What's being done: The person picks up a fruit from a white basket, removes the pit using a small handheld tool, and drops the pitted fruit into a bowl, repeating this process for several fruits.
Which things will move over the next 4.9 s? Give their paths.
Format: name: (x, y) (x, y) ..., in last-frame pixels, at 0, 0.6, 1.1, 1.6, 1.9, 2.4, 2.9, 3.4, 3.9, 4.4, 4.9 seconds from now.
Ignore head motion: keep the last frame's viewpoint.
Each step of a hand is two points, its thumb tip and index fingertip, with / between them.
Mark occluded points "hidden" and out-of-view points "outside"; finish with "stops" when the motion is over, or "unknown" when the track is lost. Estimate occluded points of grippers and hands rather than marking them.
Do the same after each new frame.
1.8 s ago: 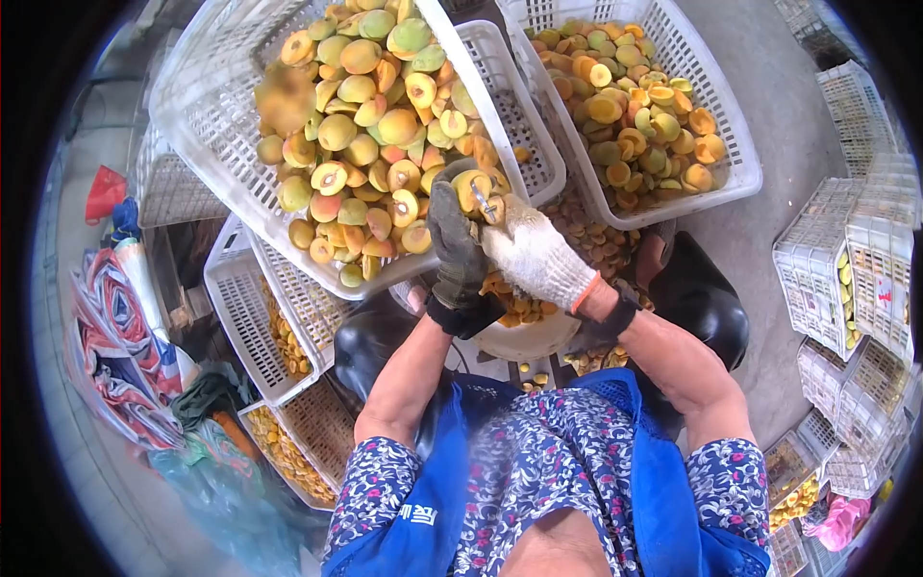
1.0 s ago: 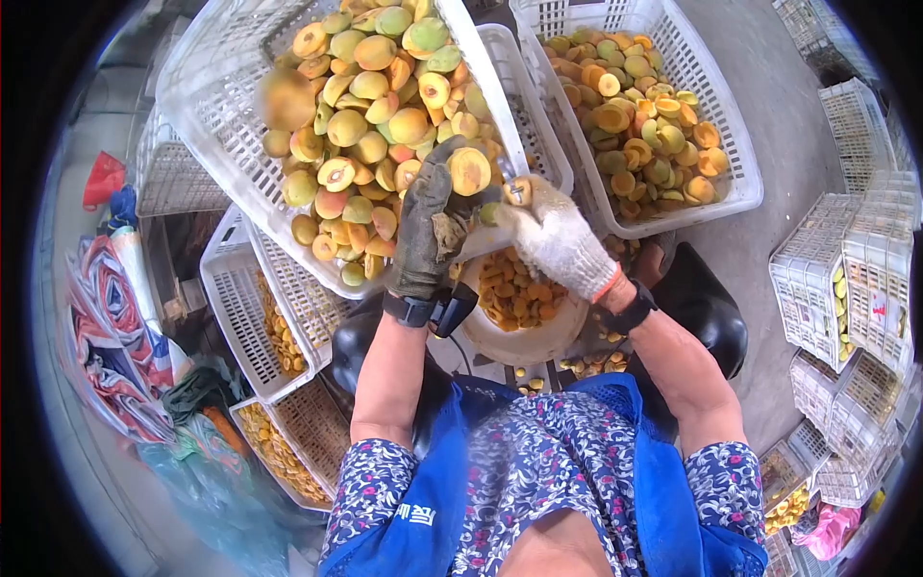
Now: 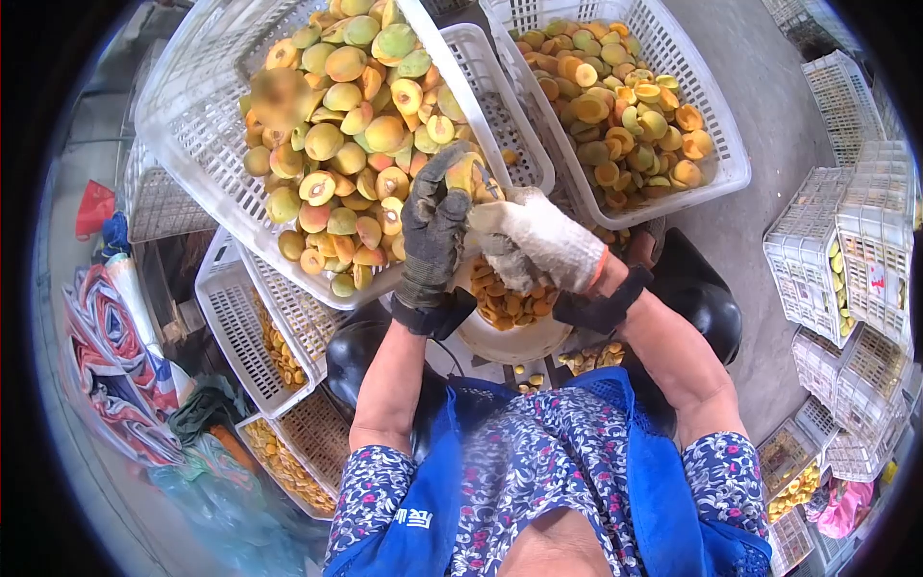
small metal pitting tool: (492, 189) (471, 224) (470, 249) (470, 263) (458, 256) (472, 283) (501, 283) (490, 268) (483, 251) (496, 246) (460, 201)
peach half: (466, 177) (460, 214) (462, 236) (464, 249) (440, 234) (422, 252) (500, 56) hidden hidden hidden hidden
peach half: hidden hidden hidden hidden hidden hidden hidden hidden hidden (390, 195) (428, 191)
peach pit with yellow flesh: hidden hidden hidden hidden (447, 236) (456, 269) (490, 280) (474, 276) hidden hidden hidden
left hand: (467, 189)/(454, 152) (434, 174)/(474, 188) (457, 202)/(473, 221) (455, 211)/(472, 233) (412, 191)/(438, 209) (382, 215)/(410, 222) (406, 185)/(408, 157) (429, 181)/(457, 177) (430, 193)/(448, 178) (411, 208)/(430, 180) (418, 190)/(423, 174)
right hand: (482, 218)/(477, 230) (470, 255)/(473, 241) (473, 268)/(479, 258) (473, 284)/(489, 279) (454, 282)/(449, 282) (479, 324)/(472, 321) (524, 309)/(518, 298) (518, 296)/(517, 282) (495, 276)/(493, 269) (513, 278)/(508, 275) (480, 237)/(474, 229)

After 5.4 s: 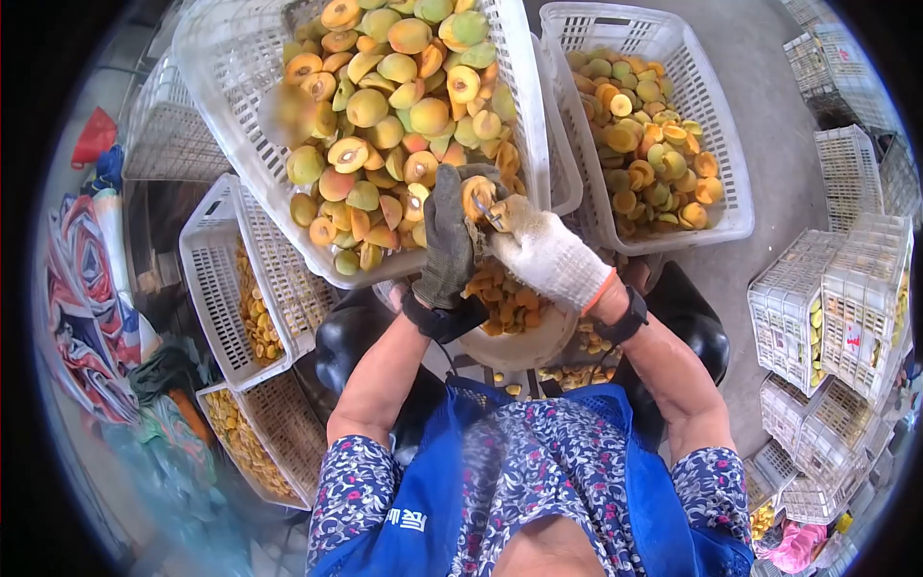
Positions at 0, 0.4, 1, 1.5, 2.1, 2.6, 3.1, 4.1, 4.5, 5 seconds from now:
small metal pitting tool: (493, 215) (509, 219) (480, 262) (518, 293) (519, 278) (528, 194) (514, 187) (492, 233) (504, 254) (517, 277)
peach half: (479, 198) (495, 203) (478, 237) (498, 112) hidden hidden hidden hidden hidden hidden
peach half: hidden hidden hidden hidden hidden (479, 164) (495, 166) (482, 213) (396, 198) hidden
left hand: (449, 176)/(488, 172) (461, 165)/(511, 175) (451, 180)/(485, 215) (471, 138)/(474, 111) (486, 167)/(504, 152) (477, 169)/(480, 155) (488, 179)/(479, 151) (462, 175)/(498, 188) (439, 195)/(416, 168) (507, 155)/(502, 136)
right hand: (503, 249)/(505, 245) (509, 245)/(509, 242) (485, 285)/(471, 285) (533, 302)/(530, 293) (536, 294)/(531, 285) (527, 243)/(528, 216) (519, 231)/(518, 222) (490, 262)/(497, 275) (514, 320)/(510, 314) (530, 296)/(526, 287)

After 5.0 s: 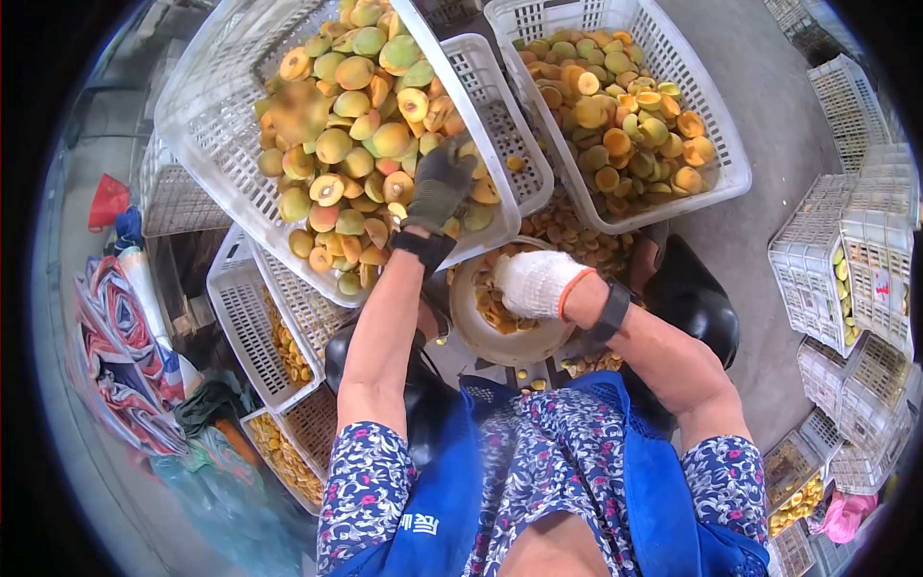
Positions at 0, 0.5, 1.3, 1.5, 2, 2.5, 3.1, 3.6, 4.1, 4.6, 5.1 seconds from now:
small metal pitting tool: (495, 274) (473, 193) (461, 225) (461, 219) (465, 251) (490, 312) (488, 279) (486, 248) (498, 175) (461, 200) (464, 213)
peach half: hidden (443, 185) (447, 204) (444, 205) (454, 236) (400, 187) hidden hidden hidden hidden hidden
peach half: hidden hidden hidden hidden hidden hidden hidden hidden (441, 173) (434, 188) (446, 201)
left hand: (468, 159)/(463, 142) (428, 196)/(426, 167) (424, 205)/(447, 182) (432, 200)/(446, 179) (449, 218)/(460, 224) (407, 190)/(397, 167) (457, 185)/(459, 162) (438, 210)/(444, 180) (424, 190)/(423, 154) (397, 178)/(434, 157) (404, 187)/(451, 174)
right hand: (509, 290)/(507, 283) (488, 233)/(483, 225) (459, 242)/(456, 231) (460, 242)/(461, 232) (470, 277)/(479, 273) (510, 322)/(510, 314) (504, 301)/(500, 294) (501, 274)/(498, 264) (485, 204)/(491, 201) (484, 227)/(477, 219) (477, 243)/(479, 233)

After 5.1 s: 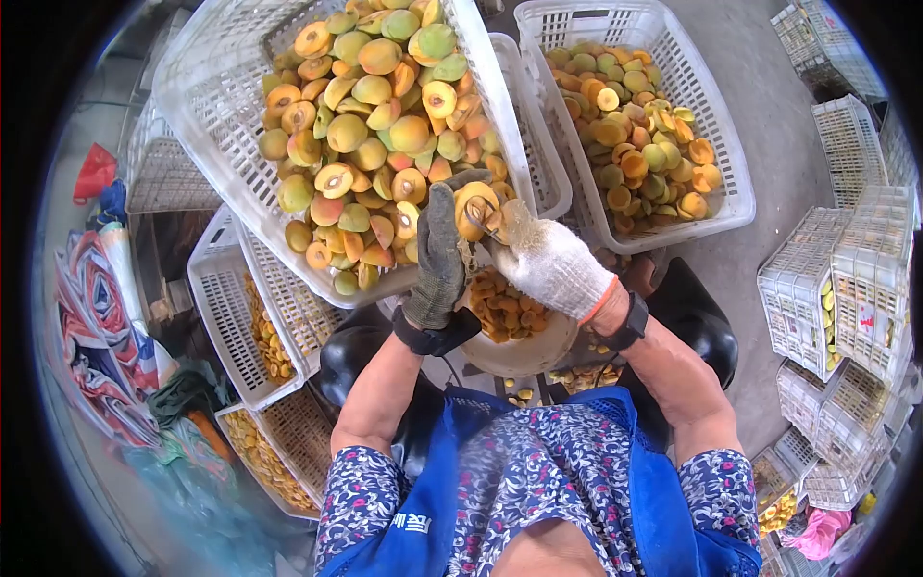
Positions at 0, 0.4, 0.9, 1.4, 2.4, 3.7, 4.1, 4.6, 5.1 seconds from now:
small metal pitting tool: (489, 222) (502, 227) (480, 249) (486, 271) (522, 290) (503, 224) (493, 227) (479, 261) (495, 256)
peach half: (476, 209) (485, 217) (469, 231) (482, 247) hidden hidden hidden hidden hidden
peach half: hidden hidden hidden hidden (496, 197) (487, 206) (484, 212) (473, 239) (395, 224)
left hand: (434, 188)/(483, 180) (455, 185)/(496, 191) (435, 193)/(483, 202) (458, 200)/(494, 229) (506, 206)/(490, 177) (487, 230)/(485, 184) (461, 186)/(488, 178) (450, 198)/(483, 215) (384, 220)/(388, 198)
right hand: (500, 255)/(503, 244) (504, 258)/(503, 251) (489, 280)/(480, 262) (495, 286)/(488, 300) (536, 308)/(534, 300) (505, 248)/(509, 235) (495, 252)/(495, 238) (485, 280)/(488, 275) (524, 326)/(527, 322)

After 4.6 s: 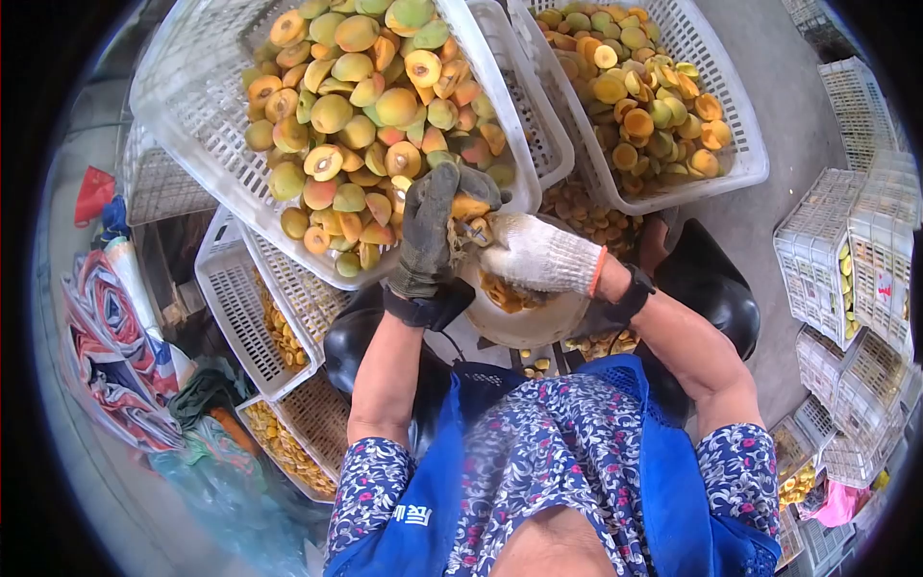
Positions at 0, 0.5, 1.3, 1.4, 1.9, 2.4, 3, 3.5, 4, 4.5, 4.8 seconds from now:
small metal pitting tool: (477, 231) (495, 224) (522, 213) (524, 209) (529, 200) (514, 167) (502, 162) (487, 179) (489, 201) (495, 200) (507, 178)
peach half: (467, 208) (386, 200) hidden hidden hidden hidden hidden hidden hidden hidden hidden
peach half: hidden hidden hidden hidden (458, 207) (460, 157) (457, 153) (461, 169) (474, 186) (481, 189) (484, 173)
left hand: (438, 167)/(476, 181) (374, 197)/(377, 174) (466, 210)/(458, 185) (456, 208)/(452, 186) (448, 212)/(464, 183) (468, 195)/(444, 133) (458, 182)/(440, 130) (421, 152)/(466, 140) (444, 180)/(469, 172) (468, 191)/(462, 163) (474, 180)/(467, 157)
right hand: (485, 250)/(490, 244) (532, 296)/(535, 291) (545, 237)/(543, 227) (548, 235)/(548, 222) (554, 222)/(550, 211) (517, 209)/(514, 183) (507, 195)/(502, 172) (495, 209)/(497, 189) (511, 230)/(507, 221) (505, 224)/(506, 204) (515, 196)/(518, 183)

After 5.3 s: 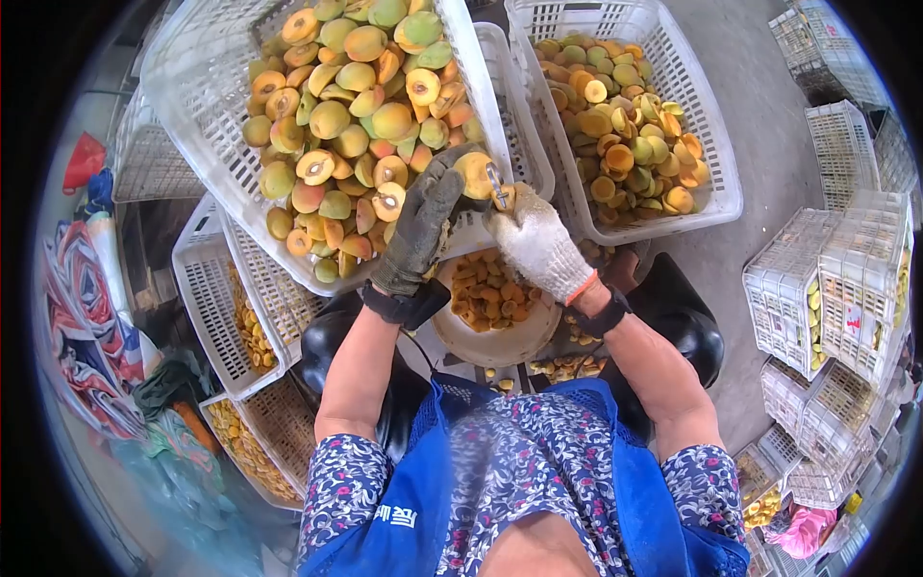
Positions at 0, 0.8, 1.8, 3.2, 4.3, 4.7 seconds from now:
small metal pitting tool: (499, 189) (483, 206) (467, 223) (466, 283) (525, 286) (496, 280)
peach half: (475, 175) (468, 189) (453, 213) (383, 211) hidden hidden
peach half: hidden hidden hidden hidden (465, 193) (439, 209)
peach pit with yellow flesh: hidden hidden hidden (455, 269) (506, 283) hidden
left hand: (455, 174)/(474, 155) (447, 171)/(472, 154) (441, 179)/(467, 190) (431, 218)/(407, 191) (470, 202)/(471, 191) (395, 200)/(443, 178)
right hand: (496, 220)/(500, 207) (489, 235)/(490, 225) (470, 250)/(473, 247) (480, 317)/(472, 301) (534, 311)/(542, 297) (507, 318)/(502, 295)

